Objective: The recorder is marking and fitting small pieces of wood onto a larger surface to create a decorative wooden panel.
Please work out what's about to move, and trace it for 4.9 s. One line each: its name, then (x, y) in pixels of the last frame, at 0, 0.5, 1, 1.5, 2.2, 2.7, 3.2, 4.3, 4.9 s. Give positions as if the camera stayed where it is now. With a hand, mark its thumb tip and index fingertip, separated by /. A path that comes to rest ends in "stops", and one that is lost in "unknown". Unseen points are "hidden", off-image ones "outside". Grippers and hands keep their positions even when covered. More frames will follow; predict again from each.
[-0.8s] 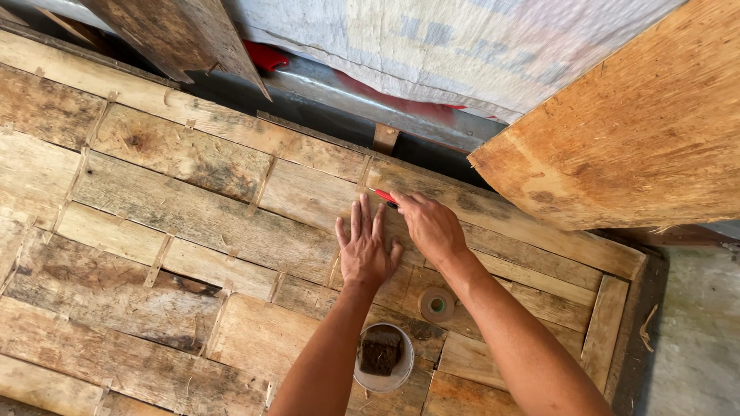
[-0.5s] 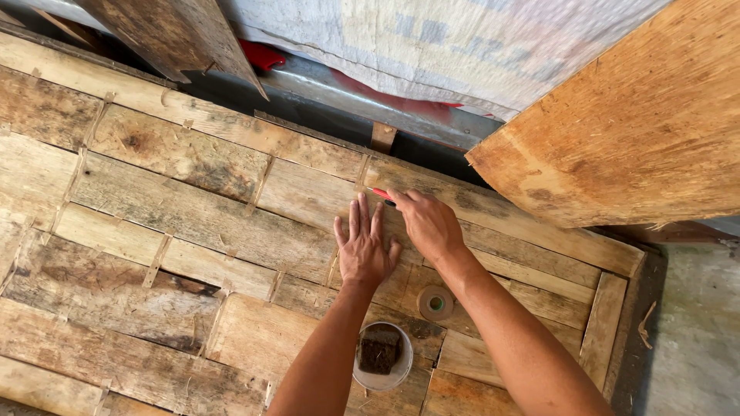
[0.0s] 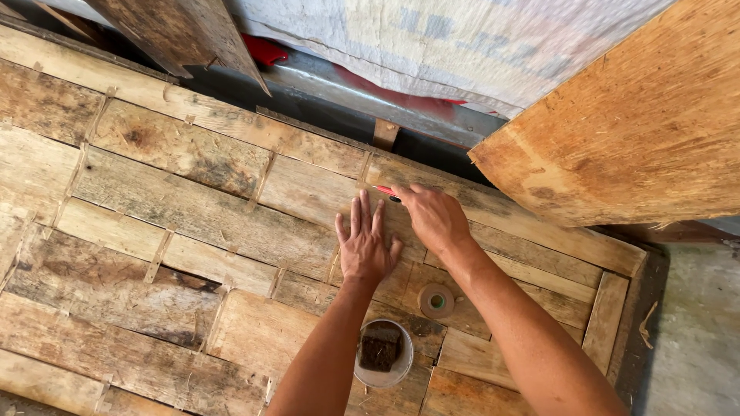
red utility knife: (392, 193) (397, 195) (399, 196) (409, 200) (413, 204) (421, 204) (425, 207) (440, 212) (451, 213)
right hand: (417, 200)/(396, 181) (428, 203)/(404, 184) (428, 204)/(406, 185) (437, 209)/(418, 192) (445, 208)/(420, 192) (461, 213)/(429, 194) (453, 215)/(432, 198) (473, 219)/(448, 203) (479, 220)/(458, 203)

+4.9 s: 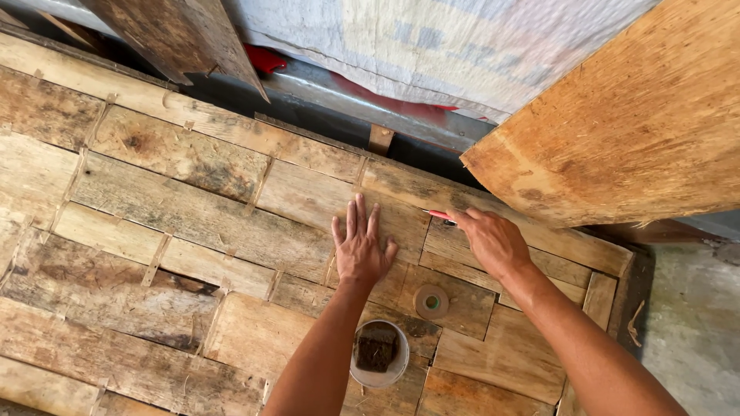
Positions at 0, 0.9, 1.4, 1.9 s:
red utility knife: (444, 217) (463, 237) (477, 251) (477, 251)
right hand: (472, 226)/(452, 210) (467, 248)/(470, 239) (431, 229)/(432, 221) (396, 211)/(404, 203)

